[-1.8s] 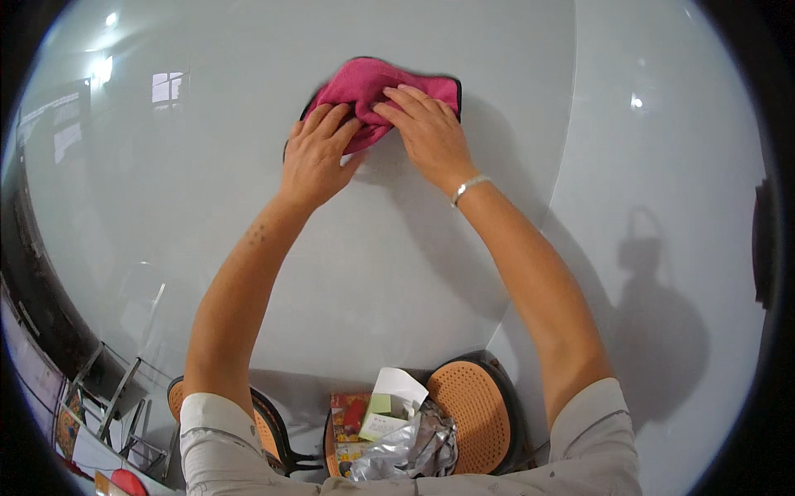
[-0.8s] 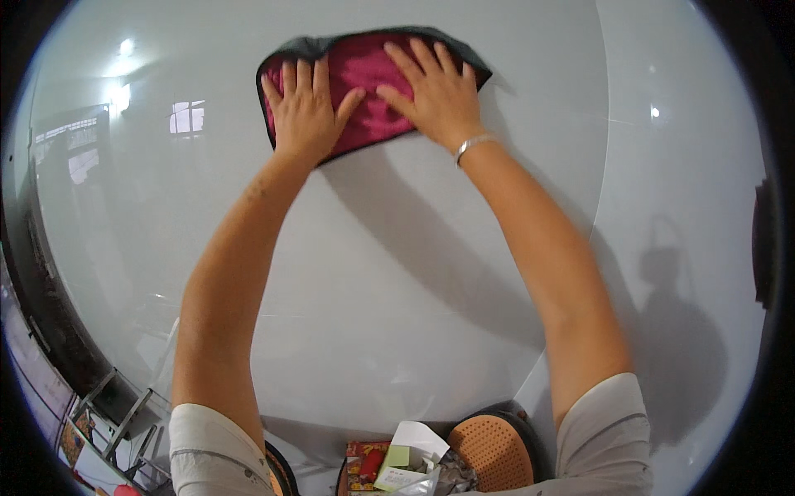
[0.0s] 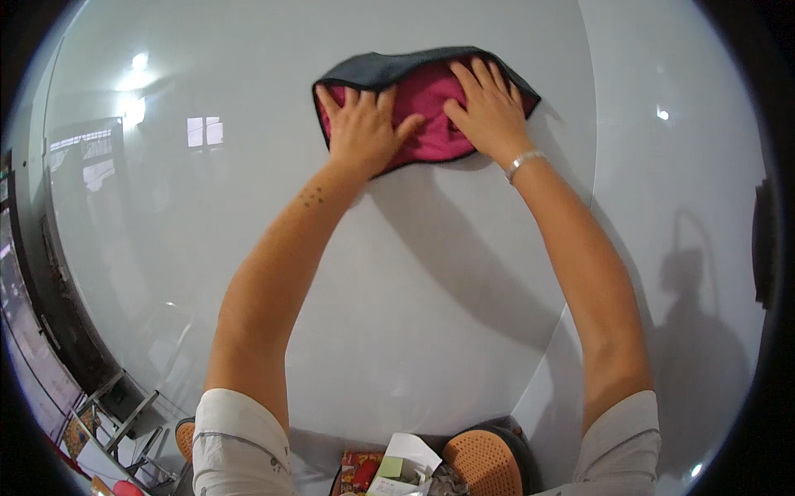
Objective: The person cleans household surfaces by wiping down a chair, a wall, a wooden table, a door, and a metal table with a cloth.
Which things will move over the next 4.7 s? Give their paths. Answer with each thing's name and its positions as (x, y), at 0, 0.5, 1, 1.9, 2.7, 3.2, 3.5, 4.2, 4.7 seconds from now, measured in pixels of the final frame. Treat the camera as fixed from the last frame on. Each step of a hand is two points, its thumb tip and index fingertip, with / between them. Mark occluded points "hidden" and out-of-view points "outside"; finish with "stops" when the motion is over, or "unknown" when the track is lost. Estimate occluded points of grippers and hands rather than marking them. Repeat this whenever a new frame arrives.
pink and gray cleaning cloth: (422, 105) (303, 96) (283, 111) (226, 224) (308, 339) (374, 364) (323, 372) (194, 266) (238, 346)
left hand: (422, 118)/(387, 77) (266, 79)/(237, 64) (249, 107)/(225, 96) (213, 250)/(186, 235) (335, 367)/(295, 353) (380, 381)/(348, 367) (334, 385)/(304, 377) (205, 282)/(176, 267) (253, 359)/(229, 360)
right hand: (450, 99)/(457, 63) (315, 66)/(322, 36) (295, 74)/(292, 46) (221, 207)/(205, 172) (298, 337)/(271, 322) (384, 363)/(354, 356) (326, 368)/(299, 364) (182, 245)/(164, 229) (230, 344)/(209, 331)

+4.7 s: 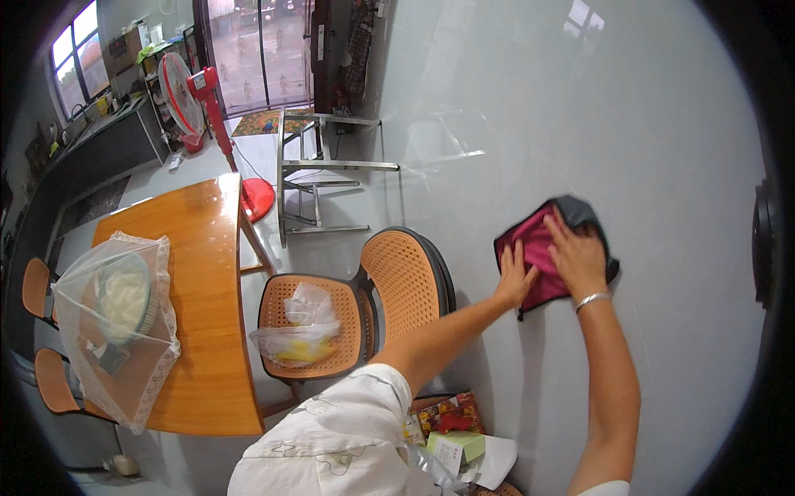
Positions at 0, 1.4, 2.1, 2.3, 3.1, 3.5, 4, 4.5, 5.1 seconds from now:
pink and gray cleaning cloth: (549, 250) (673, 241) (604, 122) (551, 165) (547, 85) (505, 220) (435, 288) (421, 233) (461, 357)
left hand: (537, 267)/(516, 239) (652, 266)/(645, 187) (595, 157)/(576, 89) (545, 187)/(539, 133) (539, 85)/(516, 56) (488, 222)/(485, 208) (413, 286)/(427, 276) (408, 245)/(414, 234) (447, 369)/(451, 364)
right hand: (553, 248)/(551, 215) (691, 248)/(704, 203) (612, 117)/(617, 74) (556, 177)/(556, 139) (557, 82)/(561, 49) (509, 212)/(504, 199) (435, 311)/(448, 291) (433, 243)/(428, 233) (456, 380)/(459, 370)

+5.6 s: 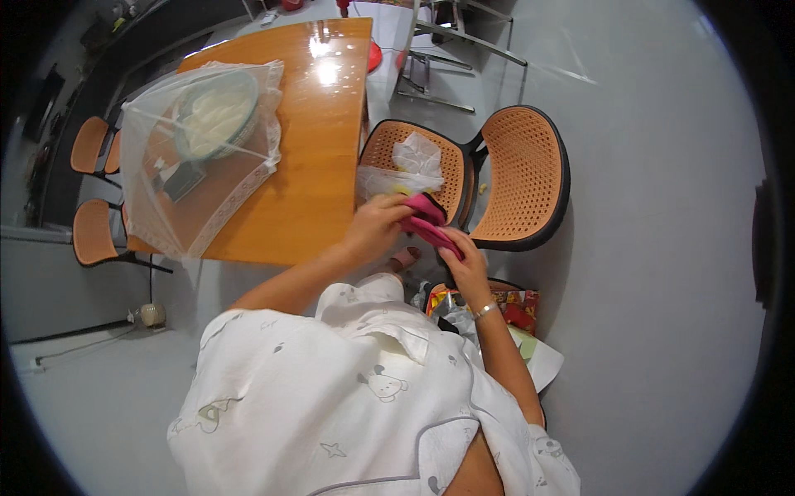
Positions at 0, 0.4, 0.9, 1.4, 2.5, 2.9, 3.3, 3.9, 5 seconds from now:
pink and gray cleaning cloth: (427, 222) (311, 241) (313, 215) (331, 162) (343, 42) (333, 105) (314, 197) (290, 212) (276, 230)
white mesh food cover: (199, 149) (199, 149) (199, 149) (199, 149) (199, 149) (199, 149) (199, 149) (199, 158) (176, 48)
left hand: (399, 223)/(413, 211) (298, 262)/(295, 236) (316, 249)/(306, 222) (319, 199)/(317, 171) (311, 229)/(309, 201) (307, 217)/(305, 191) (301, 214)/(300, 198) (195, 231)/(180, 228) (125, 136)/(125, 132)
right hand: (444, 250)/(441, 231) (341, 276)/(324, 250) (324, 248)/(319, 225) (324, 192)/(326, 169) (329, 62)/(331, 52) (336, 140)/(334, 125) (324, 254)/(310, 236) (289, 255)/(285, 231) (270, 191)/(295, 149)

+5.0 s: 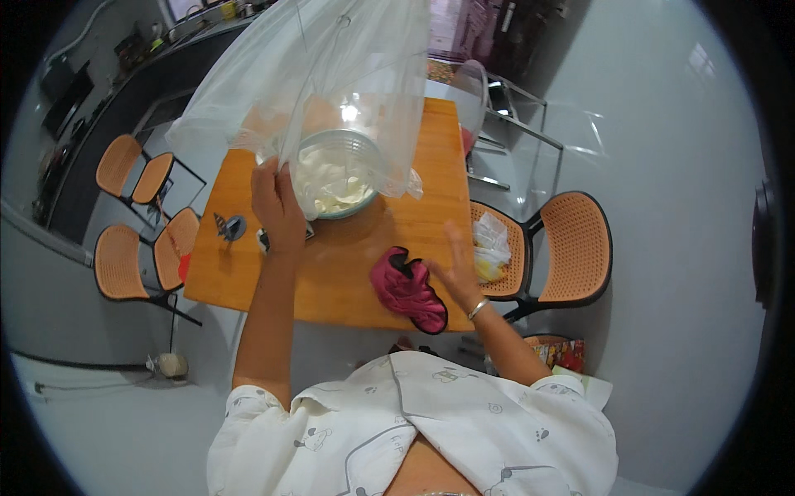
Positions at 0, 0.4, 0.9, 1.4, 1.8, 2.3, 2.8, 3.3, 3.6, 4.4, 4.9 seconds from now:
pink and gray cleaning cloth: (407, 289) (407, 289) (407, 289) (407, 289) (407, 289) (404, 275) (391, 230) (404, 227) (398, 223) (342, 175) (338, 265)
white mesh food cover: (325, 87) (470, 113) (436, 167) (432, 203) (493, 241) (509, 275) stops
blue basket of white food: (335, 176) (335, 176) (335, 176) (335, 176) (335, 176) (335, 176) (335, 176) (361, 165) (415, 142) stops
dark green tissue pack: (265, 241) (265, 241) (265, 241) (265, 241) (265, 241) (265, 241) (265, 241) (265, 241) (265, 241) (291, 224) (288, 218)
left hand: (283, 167)/(280, 162) (388, 177)/(384, 169) (418, 203)/(426, 193) (431, 214)/(429, 201) (458, 266)/(455, 250) (408, 293)/(406, 267) (344, 220)/(348, 225) (359, 210)/(361, 207) (411, 173)/(415, 172) (289, 255)/(284, 216) (279, 217)/(277, 211)
right hand: (424, 263)/(447, 226) (524, 162)/(542, 143) (436, 238)/(457, 203) (467, 278)/(499, 226) (498, 280)/(516, 257) (467, 284)/(476, 259) (386, 258)/(381, 237) (387, 251)/(386, 233) (387, 251)/(388, 236) (335, 193)/(334, 180) (361, 288)/(352, 273)

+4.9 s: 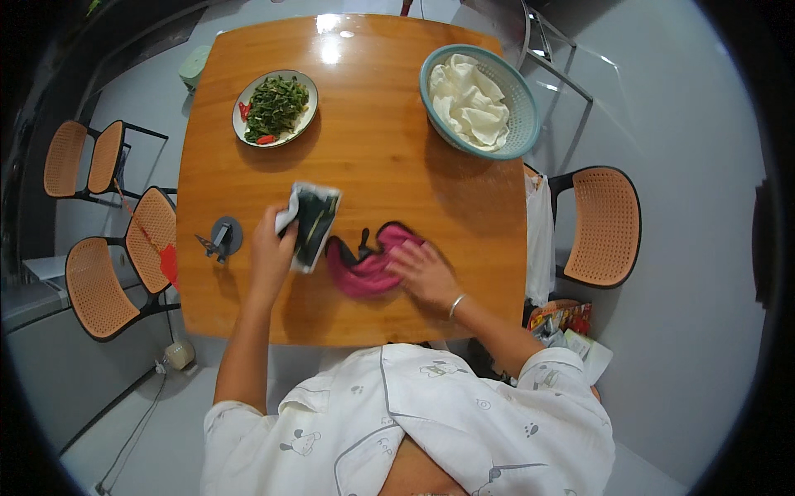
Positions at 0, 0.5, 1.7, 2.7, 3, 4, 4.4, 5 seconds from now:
pink and gray cleaning cloth: (375, 262) (388, 219) (397, 322) (229, 297) (225, 295) (320, 270) (205, 287) (197, 299)
dark green tissue pack: (311, 226) (380, 130) stops
gray phone stand: (221, 238) (221, 238) (221, 238) (229, 232) (342, 217) (447, 224) stops
left hand: (294, 222)/(288, 212) (382, 145)/(358, 116) (409, 334)/(411, 308) (236, 294)/(228, 270) (244, 293)/(221, 276) (347, 296)/(354, 274) (241, 289)/(224, 263) (215, 310)/(211, 291)
right hand: (403, 283)/(390, 266) (373, 254)/(372, 232) (435, 323)/(416, 312) (242, 230)/(252, 222) (364, 215)/(366, 219) (459, 228)/(462, 226) (404, 270)/(409, 261) (215, 315)/(205, 293)

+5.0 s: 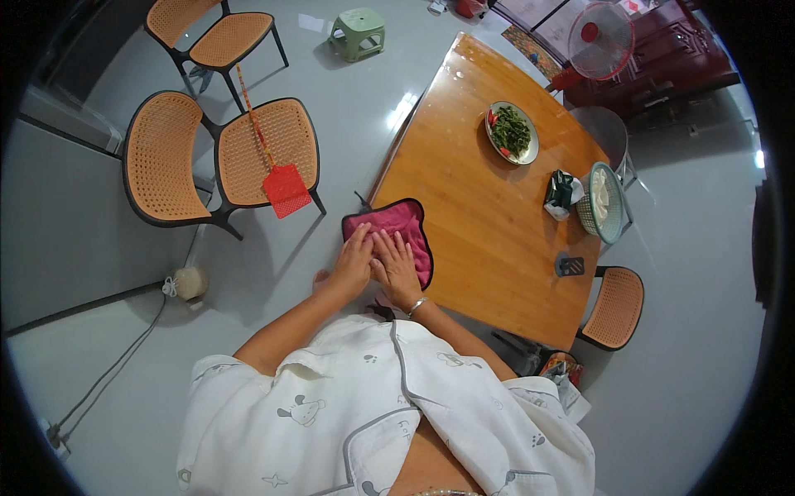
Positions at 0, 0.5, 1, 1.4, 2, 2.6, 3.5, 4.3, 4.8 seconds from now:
pink and gray cleaning cloth: (390, 238) (400, 193) (395, 224) (402, 203) (398, 199) (391, 209) (384, 216) (397, 219) (423, 146)
left hand: (371, 257)/(376, 237) (372, 208)/(367, 194) (354, 254)/(360, 243) (300, 229)/(303, 227) (319, 227)/(320, 223) (300, 208)/(301, 199) (268, 220)/(269, 214) (283, 182)/(281, 184) (388, 92)/(393, 90)
right hand: (375, 262)/(376, 236) (377, 209)/(376, 186) (365, 230)/(394, 199) (378, 206)/(406, 174) (365, 214)/(386, 183) (357, 225)/(378, 196) (360, 233)/(378, 207) (363, 235)/(384, 205) (394, 144)/(421, 123)

